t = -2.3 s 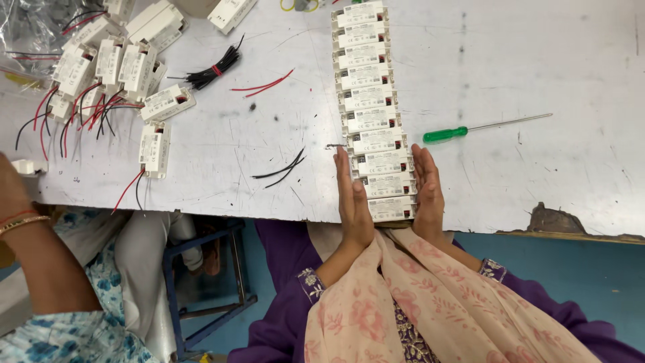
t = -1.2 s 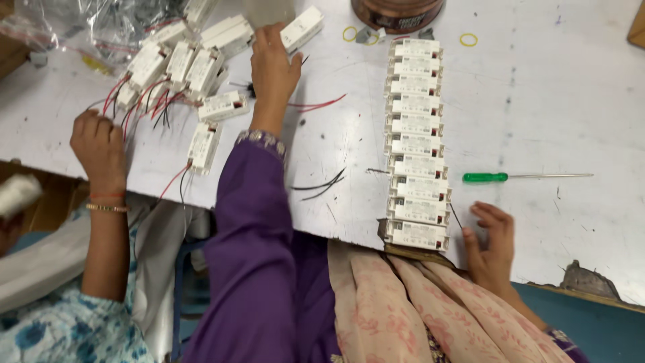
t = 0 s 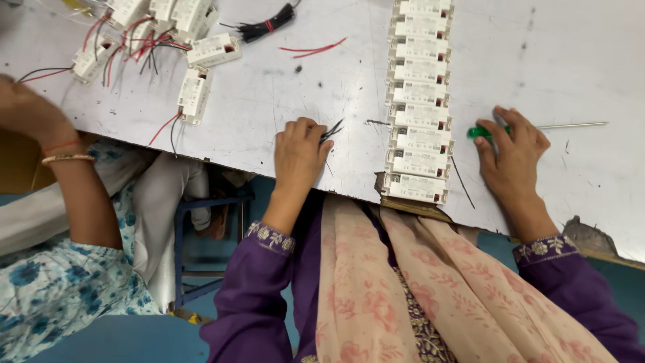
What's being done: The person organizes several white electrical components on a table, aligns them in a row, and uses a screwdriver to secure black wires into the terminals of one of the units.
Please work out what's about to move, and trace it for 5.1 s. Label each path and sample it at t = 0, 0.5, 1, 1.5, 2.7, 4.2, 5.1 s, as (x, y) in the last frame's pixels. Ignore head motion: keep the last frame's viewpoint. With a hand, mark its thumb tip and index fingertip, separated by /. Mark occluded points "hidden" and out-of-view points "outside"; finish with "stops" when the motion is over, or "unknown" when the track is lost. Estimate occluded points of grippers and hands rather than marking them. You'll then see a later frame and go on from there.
black wire bundle with red band: (268, 25) (268, 25) (279, 24) (364, 92) (371, 84) outside (304, 9)
few loose black wires: (329, 133) (316, 113) hidden hidden hidden hidden hidden
untied bunch of black wires: hidden hidden hidden hidden hidden (452, 101) (366, 88)
left hand: (330, 143)/(322, 130) (318, 117)/(317, 115) (283, 31)/(268, 11) (360, 96)/(358, 90) (376, 97)/(367, 100) outside (359, 81)/(372, 94)
right hand: (480, 141)/(483, 129) (480, 141)/(483, 130) (490, 142)/(495, 128) (404, 79)/(391, 76) (390, 73)/(387, 76) (466, 75)/(456, 86) (368, 75)/(371, 74)

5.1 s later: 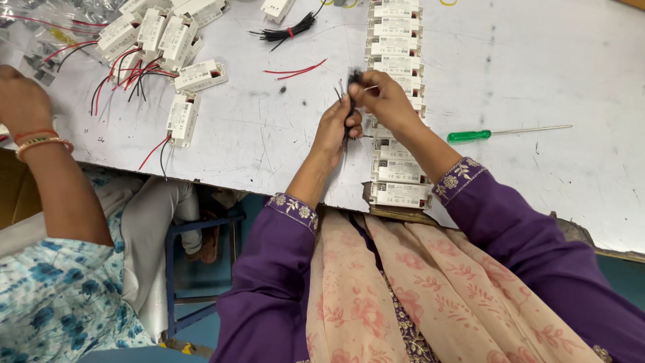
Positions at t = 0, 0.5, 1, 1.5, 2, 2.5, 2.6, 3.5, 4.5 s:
untied bunch of black wires: (352, 101) (324, 121) (312, 135) (271, 98) (262, 87) (252, 75) (246, 86) (260, 183) (251, 164)
white LED driver: (278, 7) (278, 7) (278, 7) (278, 7) (304, 3) outside (357, 28) (338, 179) (338, 179)
white LED driver: hidden hidden hidden hidden outside (254, 37) (248, 56) (277, 154) (321, 146)
white LED driver: hidden hidden hidden hidden outside (245, 50) (247, 68) (260, 163) (255, 139)
left hand: (345, 94)/(358, 105) (338, 110)/(326, 132) (307, 108)/(326, 124) (287, 72)/(292, 85) (241, 25)/outside (273, 69)/(241, 43) (275, 76)/(251, 61) (271, 154)/(274, 162) (265, 136)/(274, 139)
right hand: (353, 88)/(356, 88) (395, 90)/(387, 93) outside/(369, 360) (372, 98)/(358, 99) (328, 1)/outside outside (373, 28)/(357, 24) (332, 140)/(326, 117) (330, 144)/(312, 131)

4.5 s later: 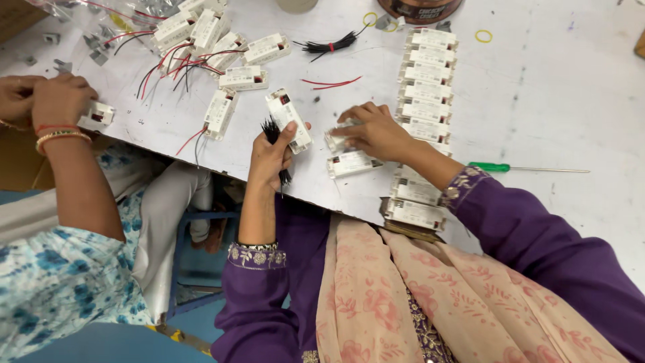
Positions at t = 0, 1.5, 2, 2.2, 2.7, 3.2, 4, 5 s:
green-handled screwdriver: (509, 168) (509, 168) (509, 168) (509, 168) (509, 168) (509, 168) (509, 168) (507, 186)
untied bunch of black wires: (276, 149) (317, 125) (311, 128) (310, 121) (320, 132) (307, 176) (316, 134) (339, 175)
white LED driver: (356, 162) (356, 162) (356, 162) (356, 162) (356, 162) (310, 148) (345, 154) (362, 158)
white LED driver: (345, 138) (356, 141) (366, 111) (362, 124) (353, 136) (354, 133) (354, 146) (359, 148)
white LED driver: (288, 120) (340, 129) (331, 129) (330, 125) (349, 120) (359, 116) (364, 131) (368, 131)
left hand: (293, 124)/(300, 130) (332, 124)/(322, 121) (325, 125)/(312, 126) (328, 121)/(316, 120) (347, 138)/(337, 128) (332, 175)/(299, 160) (333, 127)/(327, 127) (351, 173)/(351, 170)
right hand: (350, 142)/(335, 127) (372, 150)/(364, 136) (371, 124)/(367, 115) (375, 128)/(366, 116) (359, 150)/(356, 114) (355, 151)/(371, 117) (344, 191)/(364, 127) (485, 191)/(486, 169)

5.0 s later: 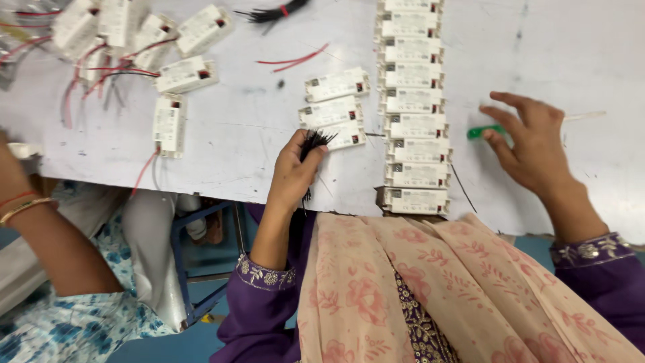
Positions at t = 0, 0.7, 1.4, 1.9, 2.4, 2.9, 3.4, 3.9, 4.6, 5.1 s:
green-handled screwdriver: (504, 129) (452, 178) (517, 215) (503, 217) (497, 222) (495, 225) (497, 228) (487, 234) (483, 231) (491, 231)
untied bunch of black wires: (311, 151) (368, 180) (343, 169) (376, 199) (379, 200) (381, 200) stops
left hand: (325, 146)/(323, 142) (385, 181)/(378, 179) (371, 177)/(365, 178) (380, 205)/(371, 197) (383, 208)/(374, 198) (384, 209)/(374, 199) (384, 210)/(374, 199) (386, 210)/(377, 199) stops
right hand: (479, 136)/(478, 110) (424, 180)/(423, 165) (616, 211)/(537, 243) (576, 212)/(518, 241) (563, 215)/(509, 244) (559, 225)/(508, 252) (559, 227)/(511, 256) (544, 237)/(499, 260) (550, 237)/(501, 259) (552, 233)/(506, 259)

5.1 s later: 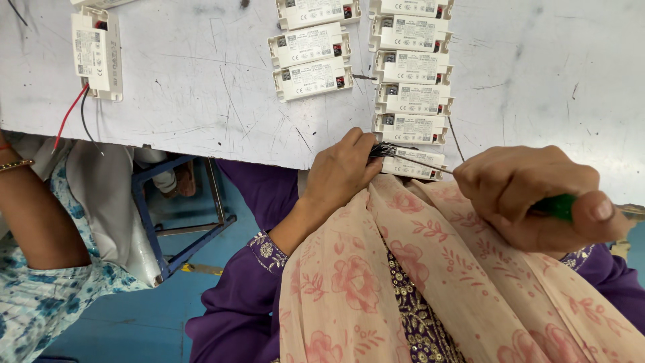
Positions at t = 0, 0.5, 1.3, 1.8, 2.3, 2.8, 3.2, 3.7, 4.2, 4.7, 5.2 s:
green-handled screwdriver: (519, 195) (508, 203) (512, 202) (561, 161) (533, 151) (528, 154) (525, 162) (512, 167) (506, 169) (512, 169) (592, 143)
untied bunch of black wires: (379, 150) (380, 151) (378, 148) (337, 114) (366, 120) (368, 125) (377, 121) (384, 125) (385, 128) (383, 125) (340, 91)
left hand: (381, 160)/(372, 145) (382, 160)/(373, 147) (386, 156)/(377, 144) (353, 118)/(347, 111) (374, 130)/(366, 121) (374, 132)/(367, 121) (378, 129)/(369, 116) (380, 134)/(374, 120) (384, 139)/(377, 121) (384, 135)/(378, 121) (353, 90)/(350, 100)
right hand: (596, 198)/(519, 221) (568, 208)/(509, 229) (574, 206)/(512, 224) outside/(561, 185) (633, 143)/(528, 175) (624, 147)/(526, 179) (612, 156)/(518, 186) (586, 170)/(506, 194) (590, 169)/(505, 196) (607, 171)/(512, 192) outside/(575, 168)

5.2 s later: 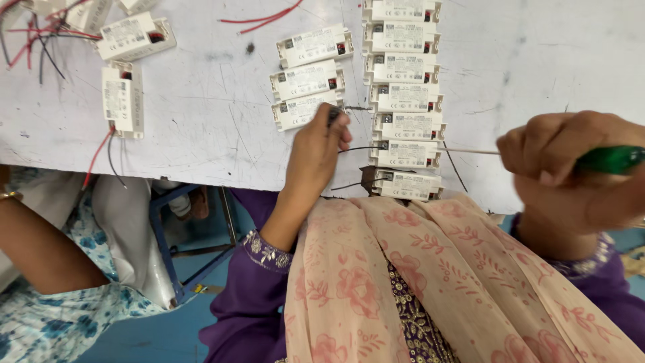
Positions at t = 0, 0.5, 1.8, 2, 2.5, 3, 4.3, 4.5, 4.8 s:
green-handled screwdriver: (559, 157) (450, 150) (580, 85) (526, 88) (507, 93) (498, 106) (494, 130) (513, 99) (530, 85)
untied bunch of black wires: (334, 116) (334, 73) (358, 111) (360, 120) (359, 116) (365, 117) (374, 114) (363, 102) (352, 80)
left hand: (345, 115)/(344, 123) (322, 23)/(335, 54) (360, 119)/(355, 104) (360, 129)/(358, 114) (360, 126)/(358, 118) (366, 125)/(359, 117) (378, 121)/(369, 114) (373, 108)/(366, 113) (359, 89)/(355, 87)
right hand: (616, 177)/(550, 181) (460, 96)/(401, 85) outside/(584, 73) outside/(530, 88) (625, 86)/(513, 88) (553, 88)/(497, 110) (515, 112)/(479, 146) (554, 77)/(509, 115) (585, 47)/(531, 94)

